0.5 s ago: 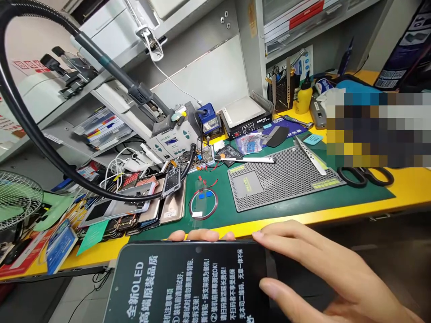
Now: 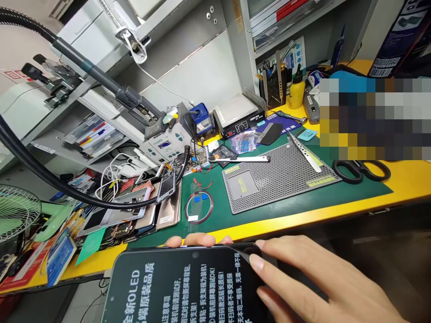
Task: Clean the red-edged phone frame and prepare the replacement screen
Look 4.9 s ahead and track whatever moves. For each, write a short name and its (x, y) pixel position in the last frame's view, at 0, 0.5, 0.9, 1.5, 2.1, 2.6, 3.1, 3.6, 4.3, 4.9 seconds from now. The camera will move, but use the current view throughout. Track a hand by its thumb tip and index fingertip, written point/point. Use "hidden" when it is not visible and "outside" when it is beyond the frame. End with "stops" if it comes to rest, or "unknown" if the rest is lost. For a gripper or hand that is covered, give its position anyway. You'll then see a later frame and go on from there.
black replacement screen with white printed text: (185, 287) (188, 275) (204, 245) (204, 242) (204, 227) (198, 223) (202, 221) (200, 222) (205, 222) (200, 221)
dark phone frame: hidden hidden (197, 252) (200, 244) (202, 232) (196, 230) (200, 229) (198, 231) (203, 230) (196, 236)
right hand: (271, 277)/(254, 264) (267, 281)/(255, 242) (240, 287)/(216, 226) (240, 280)/(203, 230) (237, 253)/(212, 214) (236, 249)/(211, 225) (238, 241)/(219, 219) (237, 244)/(218, 234) (237, 237)/(224, 238) (236, 237)/(221, 236)

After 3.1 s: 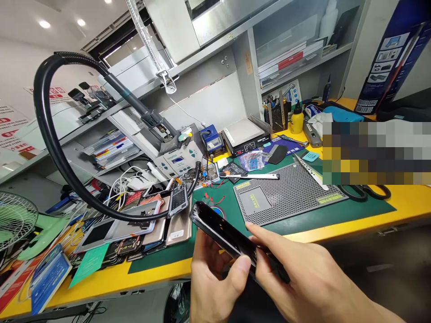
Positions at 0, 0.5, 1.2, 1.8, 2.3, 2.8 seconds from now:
dark phone frame: (224, 240) (223, 242) (224, 243) (221, 248) (220, 250) (221, 252)
left hand: (245, 249)/(219, 219) (248, 251)/(219, 221) (246, 259)/(219, 222) (248, 264)/(222, 228) (245, 270)/(224, 234) (243, 276)/(224, 239)
right hand: (265, 251)/(247, 228) (266, 253)/(247, 244) (265, 246)/(249, 249) (266, 246)/(249, 246) (265, 245)/(252, 253) (262, 247)/(252, 255)

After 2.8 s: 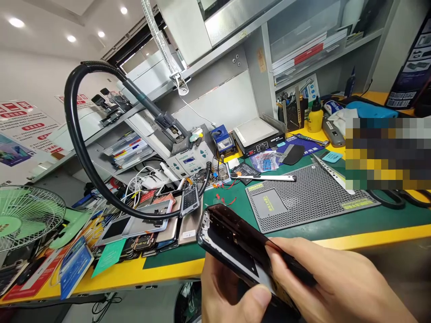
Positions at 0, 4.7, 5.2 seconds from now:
black replacement screen with white printed text: (241, 237) (238, 264) (238, 263)
dark phone frame: (236, 257) (231, 273) (232, 271)
left hand: (261, 285)/(238, 243) (257, 317)/(242, 240) (261, 322)/(237, 241)

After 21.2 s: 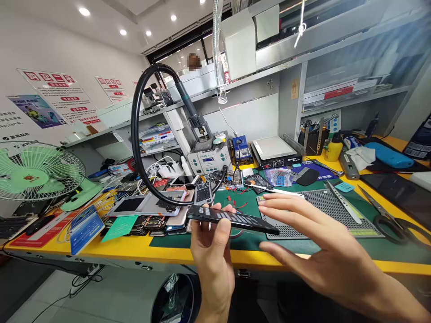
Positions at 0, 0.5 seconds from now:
left hand: (224, 220)/(210, 208) (215, 219)/(218, 209)
right hand: (267, 240)/(260, 213) (285, 237)/(278, 236)

